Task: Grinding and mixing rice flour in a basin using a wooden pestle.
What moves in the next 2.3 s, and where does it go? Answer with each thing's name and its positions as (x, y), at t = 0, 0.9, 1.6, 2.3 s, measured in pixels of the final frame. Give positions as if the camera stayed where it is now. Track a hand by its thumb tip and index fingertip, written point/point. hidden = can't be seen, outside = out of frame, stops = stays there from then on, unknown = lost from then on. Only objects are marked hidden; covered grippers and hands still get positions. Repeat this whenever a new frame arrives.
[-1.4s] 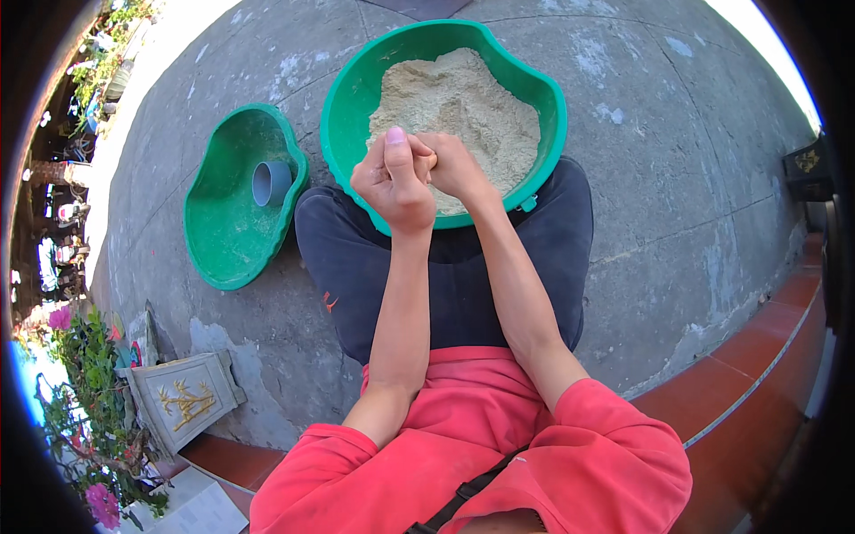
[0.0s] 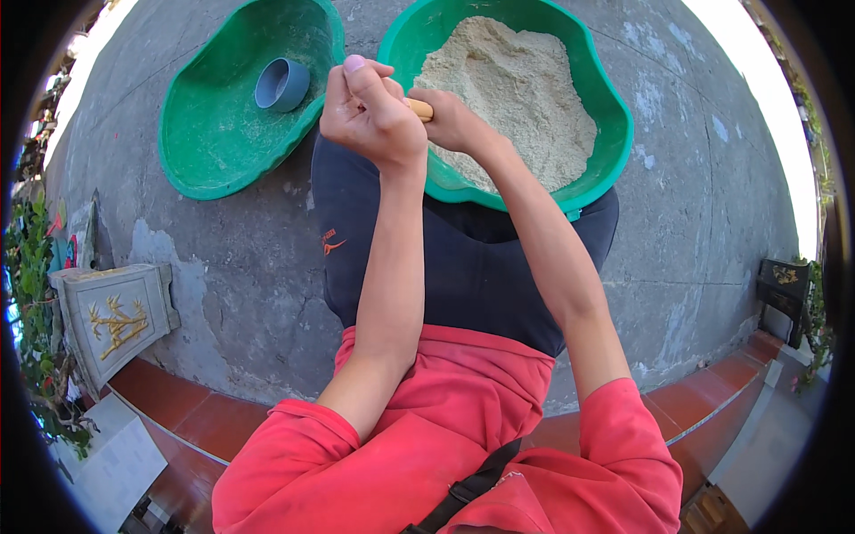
wooden pestle: (419, 109) hidden (430, 131) (508, 119)
left hand: (354, 56)/(389, 75) (399, 62)/(431, 91) (347, 57)/(376, 78) (485, 64)/(497, 89)
right hand: (409, 120)/(415, 111) (432, 130)/(444, 126) (454, 144)/(466, 144) (480, 121)/(493, 120)

